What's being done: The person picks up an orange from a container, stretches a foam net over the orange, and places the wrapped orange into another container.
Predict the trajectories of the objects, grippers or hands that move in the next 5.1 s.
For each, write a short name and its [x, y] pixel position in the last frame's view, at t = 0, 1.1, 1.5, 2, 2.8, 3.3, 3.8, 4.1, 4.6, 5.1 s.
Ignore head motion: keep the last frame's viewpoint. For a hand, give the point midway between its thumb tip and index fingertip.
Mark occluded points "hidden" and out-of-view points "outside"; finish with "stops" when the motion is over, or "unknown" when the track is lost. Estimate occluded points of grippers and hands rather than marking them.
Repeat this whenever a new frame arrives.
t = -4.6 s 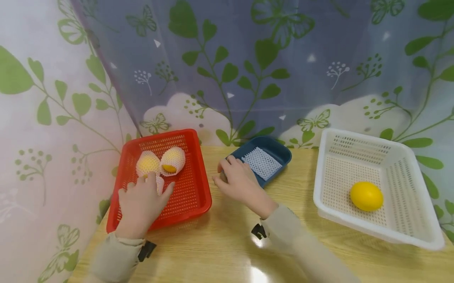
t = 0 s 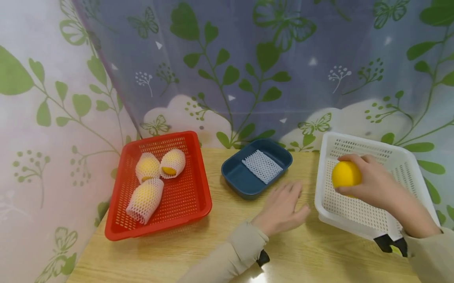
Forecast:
orange: [347, 178] [317, 187] [296, 200] [280, 211] [266, 228] [265, 230] [266, 230] [266, 232] stops
left hand: [299, 199] [264, 224] [260, 221] [266, 219] [267, 220] [270, 222] [268, 223] [269, 225] stops
right hand: [332, 173] [304, 184] [285, 198] [273, 210] [262, 224] [261, 227] [263, 227] [266, 225] [274, 219] [269, 212]

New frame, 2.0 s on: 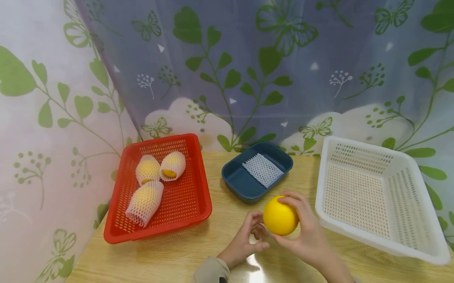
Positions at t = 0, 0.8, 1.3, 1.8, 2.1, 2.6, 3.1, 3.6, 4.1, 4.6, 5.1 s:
orange: [281, 215] [267, 232] [265, 234] [266, 234] [266, 236] [265, 235] [263, 238] stops
left hand: [266, 223] [267, 224] [270, 226] [269, 227] [270, 229] [269, 228] [267, 231] stops
right hand: [273, 214] [262, 228] [262, 231] [263, 231] [266, 229] [274, 223] [270, 216] [265, 198] [261, 181] [256, 172] [261, 179]

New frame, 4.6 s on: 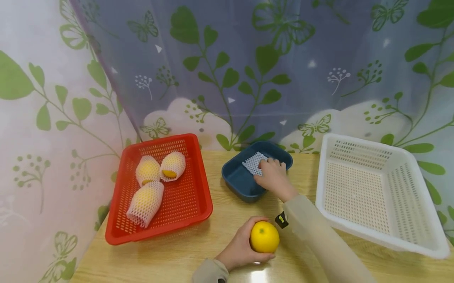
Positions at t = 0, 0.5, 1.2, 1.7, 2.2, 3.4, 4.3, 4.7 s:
white foam net: [256, 164] [256, 166] [254, 166] [257, 155] [258, 159] [246, 202] [269, 238] [264, 237]
left hand: [269, 231] [269, 231] [269, 232] [269, 231] [268, 231] [253, 205] [244, 223] [245, 225]
right hand: [256, 171] [261, 178] [260, 168] [264, 163] [269, 171] [271, 220] [266, 225] [270, 229]

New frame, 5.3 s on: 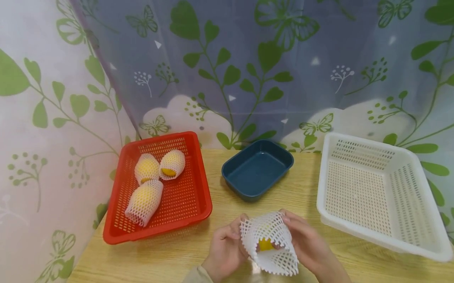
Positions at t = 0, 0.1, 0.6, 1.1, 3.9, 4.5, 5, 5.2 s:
orange: [265, 242] [265, 242] [265, 242] [263, 235] [266, 234] [260, 231] [261, 234] [262, 235]
white foam net: [269, 243] [270, 239] [264, 239] [264, 239] [266, 236] [261, 234] stops
left hand: [242, 225] [242, 223] [237, 218] [241, 220] [266, 227] stops

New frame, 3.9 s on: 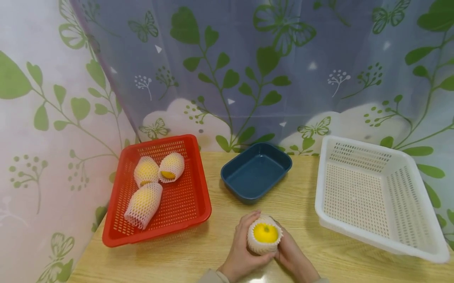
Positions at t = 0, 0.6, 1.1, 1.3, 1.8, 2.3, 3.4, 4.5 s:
orange: [265, 235] [258, 233] [260, 235] [261, 236] [261, 236] [257, 233] [254, 233] [253, 235]
white foam net: [265, 238] [260, 236] [260, 238] [260, 238] [260, 237] [257, 237] [256, 238] [253, 238]
left hand: [265, 229] [264, 227] [263, 229] [263, 229] [263, 229] [261, 228] [259, 226] [248, 218]

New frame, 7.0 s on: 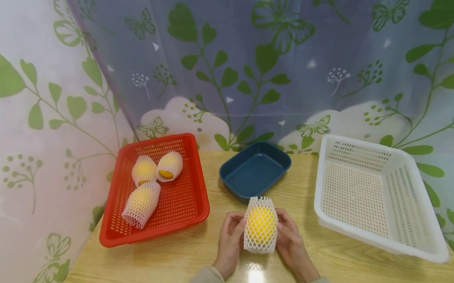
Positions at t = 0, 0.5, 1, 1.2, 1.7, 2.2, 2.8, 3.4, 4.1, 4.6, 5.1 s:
orange: [261, 225] [261, 227] [259, 226] [259, 227] [260, 225] [256, 225] [243, 224] [211, 213] [170, 194] [168, 189] [173, 187]
white foam net: [260, 226] [261, 227] [259, 227] [259, 228] [260, 226] [257, 226] [245, 226] [214, 215] [174, 197] [171, 192] [175, 188]
left hand: [245, 213] [246, 215] [251, 217] [252, 217] [249, 214] [250, 215] [246, 214] [216, 206] [179, 187] [173, 182] [175, 184]
right hand: [271, 214] [271, 215] [267, 215] [267, 216] [272, 214] [268, 214] [264, 209] [249, 197] [217, 185] [204, 185] [202, 187]

